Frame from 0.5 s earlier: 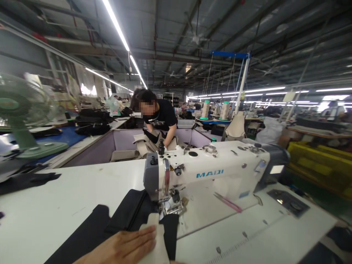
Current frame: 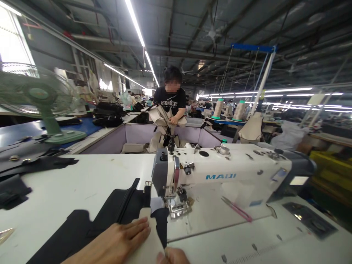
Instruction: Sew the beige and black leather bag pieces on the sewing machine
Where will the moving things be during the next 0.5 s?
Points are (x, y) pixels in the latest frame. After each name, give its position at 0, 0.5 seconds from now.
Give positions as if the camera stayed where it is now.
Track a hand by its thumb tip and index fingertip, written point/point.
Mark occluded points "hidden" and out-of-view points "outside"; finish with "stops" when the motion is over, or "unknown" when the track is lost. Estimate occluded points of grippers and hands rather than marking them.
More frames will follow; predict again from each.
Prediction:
beige leather bag piece with black backing: (149, 243) (155, 241)
left hand: (132, 243)/(159, 227) (144, 242)/(163, 223)

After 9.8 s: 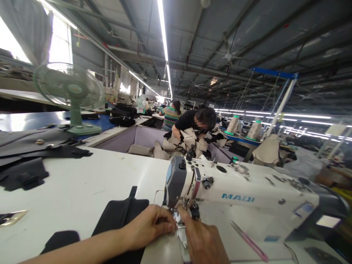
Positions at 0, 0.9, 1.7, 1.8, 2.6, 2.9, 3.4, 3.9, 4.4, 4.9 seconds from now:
beige leather bag piece with black backing: (162, 249) (164, 246) (167, 252) (167, 253) (172, 251) (170, 253) (166, 250) (165, 251) (167, 251) (170, 250)
pink thread snips: (250, 242) (250, 242) (239, 230) (238, 233) hidden hidden (241, 230) stops
left hand: (179, 229)/(176, 234) (167, 216)/(167, 228) (167, 217)/(167, 222) (165, 217)/(165, 221) (171, 228)/(177, 226) (170, 226)/(175, 227) (161, 218)/(163, 223) (160, 216)/(160, 223) (164, 215)/(166, 219) (171, 229)/(175, 222)
right hand: (191, 225)/(178, 206) (202, 240)/(191, 229) (254, 243)/(237, 229) (254, 243)/(237, 228) (190, 236)/(190, 237) (186, 234)/(186, 234) (204, 222)/(201, 220) (188, 215)/(189, 224) (178, 221)/(184, 225) (180, 228)/(182, 230)

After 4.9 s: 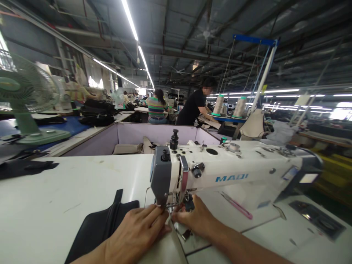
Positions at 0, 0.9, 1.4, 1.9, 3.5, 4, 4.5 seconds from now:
beige leather bag piece with black backing: (168, 249) (165, 241) (165, 243) (165, 247) (170, 252) (160, 214) (163, 221)
left hand: (167, 226)/(171, 217) (161, 211)/(163, 218) (158, 211)/(160, 220) (160, 211)/(163, 216) (165, 242)/(173, 226) (166, 229)/(164, 221) (168, 235)/(170, 228)

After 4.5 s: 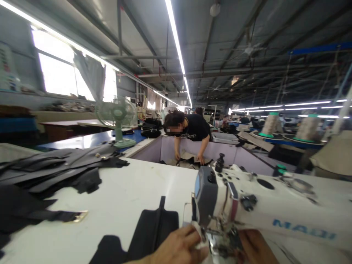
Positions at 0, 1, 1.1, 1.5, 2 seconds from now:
beige leather bag piece with black backing: (201, 246) outside outside hidden outside
left hand: outside/(208, 259) outside/(214, 253) outside/(211, 258) unknown
right hand: (231, 227)/(233, 241) outside outside outside outside

